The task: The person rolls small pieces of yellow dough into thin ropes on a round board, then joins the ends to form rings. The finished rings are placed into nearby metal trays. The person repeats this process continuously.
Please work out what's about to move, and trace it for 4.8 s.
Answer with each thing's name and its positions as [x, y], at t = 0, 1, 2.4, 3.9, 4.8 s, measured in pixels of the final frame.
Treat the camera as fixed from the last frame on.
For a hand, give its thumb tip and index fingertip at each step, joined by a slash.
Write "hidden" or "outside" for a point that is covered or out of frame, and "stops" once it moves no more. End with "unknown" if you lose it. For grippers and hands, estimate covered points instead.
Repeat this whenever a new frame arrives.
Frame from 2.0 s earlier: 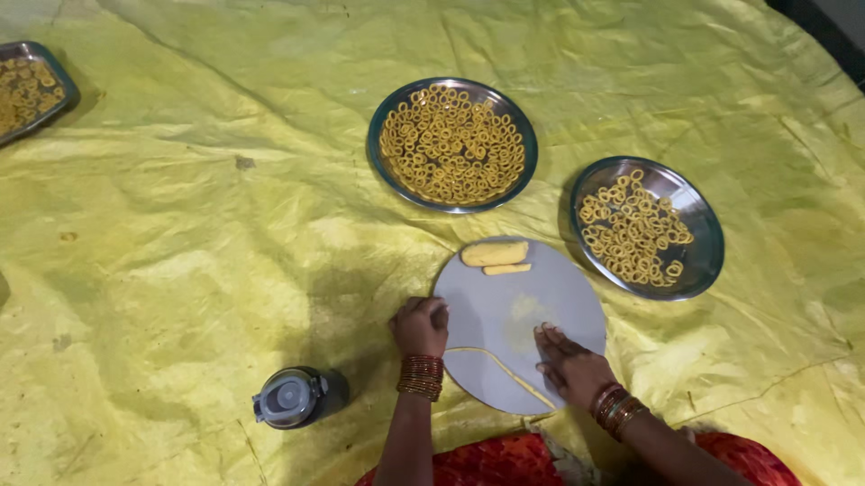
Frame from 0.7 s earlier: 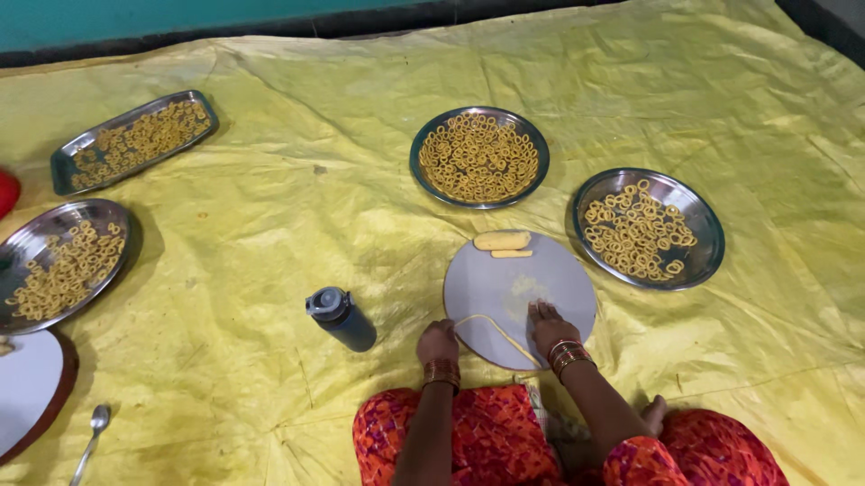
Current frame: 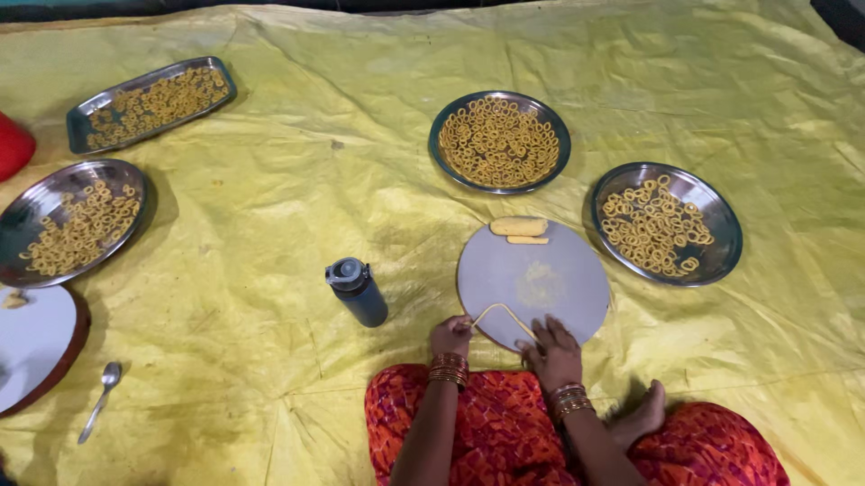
small yellow dough ring: hidden hidden hidden [493, 340] [612, 264]
left hand: [471, 329]/[470, 318] [481, 332]/[485, 327] [488, 343]/[483, 321] [486, 336]/[484, 322] [497, 338]/[495, 327]
right hand: [524, 345]/[537, 323] [499, 342]/[495, 334] [499, 344]/[498, 337] [505, 338]/[500, 337] [605, 268]/[611, 271]

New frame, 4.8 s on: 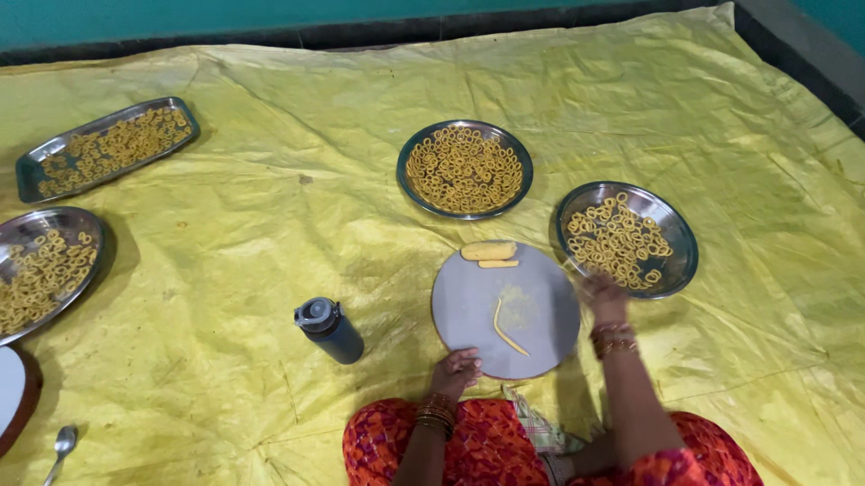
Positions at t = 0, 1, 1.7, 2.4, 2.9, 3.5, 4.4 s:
thin yellow dough rope: [497, 331] [495, 301] [511, 309] [511, 306] [505, 314] stops
left hand: [479, 362]/[476, 351] [472, 367]/[469, 358] [465, 346]/[454, 324] [460, 347]/[453, 333] stops
right hand: [579, 284]/[585, 287] [514, 305]/[509, 301] [478, 322]/[505, 290] [490, 307]/[518, 276] [482, 319]/[511, 289] [484, 312]/[512, 282] [483, 321]/[515, 291]

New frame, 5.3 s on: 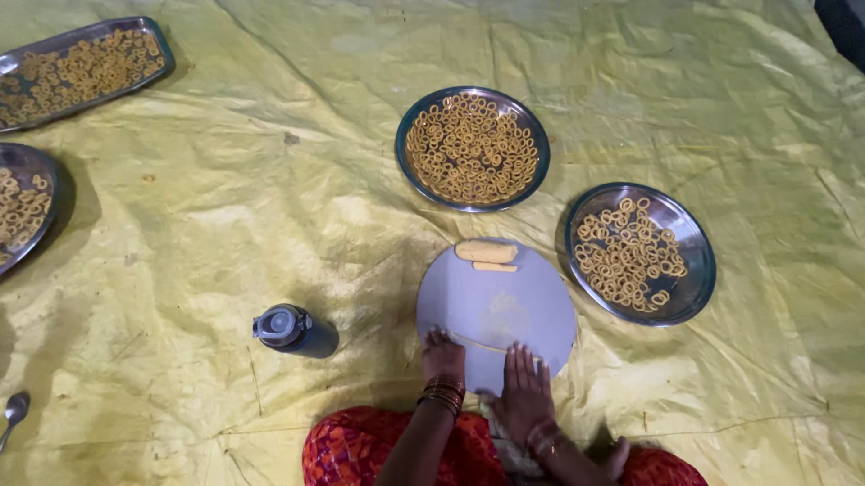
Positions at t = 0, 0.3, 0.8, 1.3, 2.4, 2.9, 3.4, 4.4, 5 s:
thin yellow dough rope: [497, 350] [505, 313] [506, 320] [505, 347] [515, 322] [505, 348] [506, 350] [507, 304] [509, 304]
left hand: [449, 350]/[443, 333] [447, 347]/[441, 328] [444, 346]/[439, 327] [446, 346]/[442, 321] [442, 344]/[442, 307] [448, 352]/[435, 330] [451, 354]/[438, 336] stops
right hand: [481, 384]/[515, 344] [492, 313]/[529, 279] [492, 326]/[527, 291] [494, 383]/[528, 339] [504, 334]/[538, 297] [540, 355]/[537, 345] [537, 363]/[542, 341] [529, 328]/[532, 315] [488, 305]/[525, 281]

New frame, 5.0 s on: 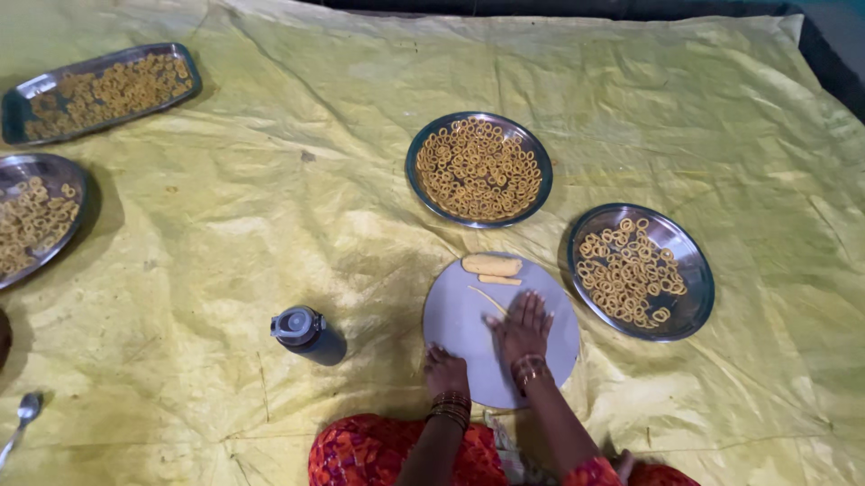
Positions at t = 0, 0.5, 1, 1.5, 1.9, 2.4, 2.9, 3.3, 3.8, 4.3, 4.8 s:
thin yellow dough rope: [510, 316] [501, 322] [496, 343] [508, 338] [526, 321] [523, 318] [505, 343] [511, 336] [520, 327] [528, 320] [510, 346]
right hand: [489, 316]/[525, 294] [477, 330]/[504, 303] [495, 362]/[508, 336] [508, 371]/[530, 346] [514, 337]/[555, 317] [514, 333]/[552, 313] [485, 379]/[519, 350] [490, 363]/[527, 338] [504, 355]/[543, 329] [517, 341]/[557, 322] [485, 365]/[512, 336]

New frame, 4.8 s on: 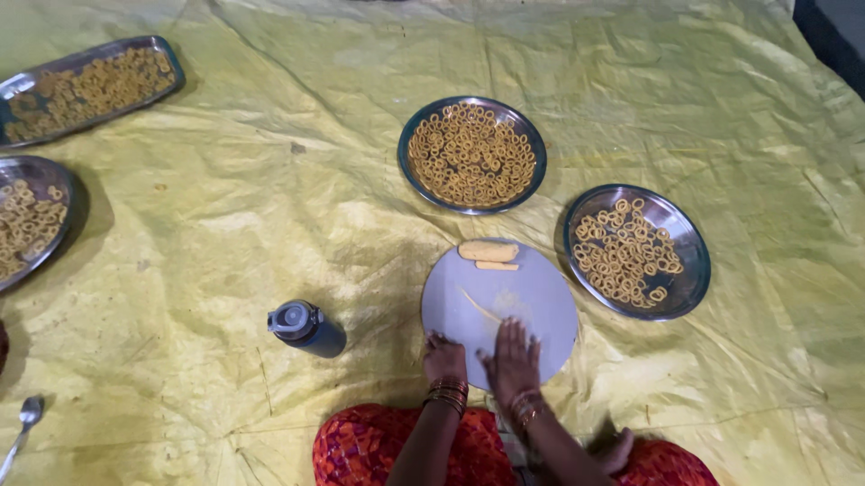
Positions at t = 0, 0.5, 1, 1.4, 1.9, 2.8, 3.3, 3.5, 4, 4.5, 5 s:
left hand: [449, 351]/[442, 336] [454, 356]/[448, 344] [454, 351]/[448, 340] [460, 370]/[447, 336] [457, 375]/[450, 351] [447, 351]/[448, 341] [443, 360]/[449, 336] [436, 346]/[440, 320] [426, 344]/[443, 328] [428, 337]/[442, 325] [436, 332]/[443, 324]
right hand: [482, 346]/[509, 317] [476, 350]/[504, 321] [478, 353]/[508, 325] [476, 314]/[500, 288] [473, 316]/[499, 287] [462, 330]/[482, 298] [463, 313]/[493, 284] [453, 343]/[482, 311] [456, 318]/[491, 290] [460, 302]/[497, 277] [467, 303]/[505, 278]

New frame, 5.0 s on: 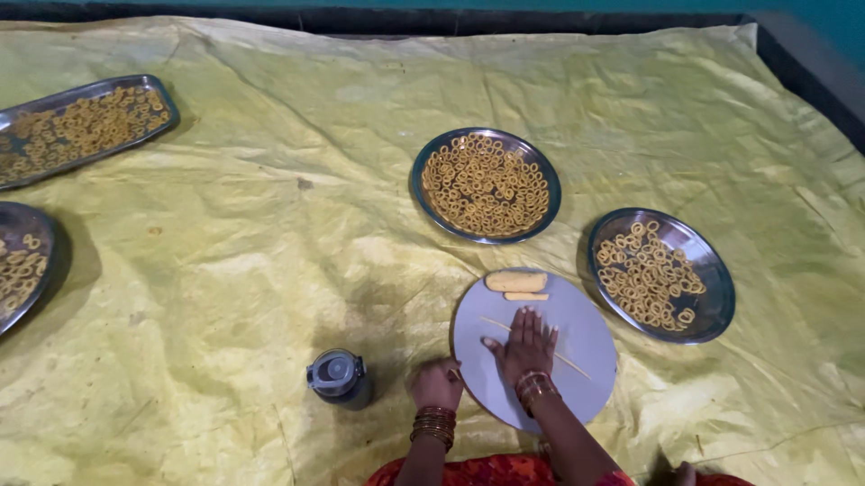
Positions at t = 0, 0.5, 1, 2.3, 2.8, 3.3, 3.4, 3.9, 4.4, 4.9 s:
thin yellow dough rope: [538, 346] [535, 356] [528, 372] [544, 352] [529, 381] [528, 378] [530, 375] [537, 361] [541, 342] [549, 334]
left hand: [453, 375]/[459, 365] [453, 369]/[458, 357] [452, 362]/[454, 342] [455, 358]/[454, 339] [461, 362]/[465, 344] [465, 369]/[461, 332] stops
right hand: [487, 341]/[521, 311] [486, 366]/[517, 333] [477, 403]/[505, 362] [484, 342]/[518, 312] [480, 393]/[507, 352] [475, 398]/[508, 362] [477, 393]/[509, 357] [494, 386]/[530, 350] [513, 361]/[548, 328] [528, 342]/[564, 313]

